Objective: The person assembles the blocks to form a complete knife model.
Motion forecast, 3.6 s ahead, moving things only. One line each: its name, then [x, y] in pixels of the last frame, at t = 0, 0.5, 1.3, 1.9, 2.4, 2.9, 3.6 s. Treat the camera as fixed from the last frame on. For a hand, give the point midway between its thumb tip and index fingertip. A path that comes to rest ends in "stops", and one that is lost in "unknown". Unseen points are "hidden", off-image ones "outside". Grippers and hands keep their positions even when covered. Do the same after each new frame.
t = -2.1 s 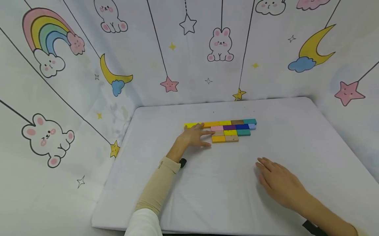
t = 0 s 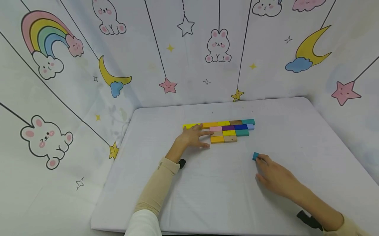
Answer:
small teal block: [256, 156] [253, 153] [247, 146] [243, 141] [241, 139] stops
right hand: [258, 169] [256, 165] [251, 157] [247, 152] [244, 150] stops

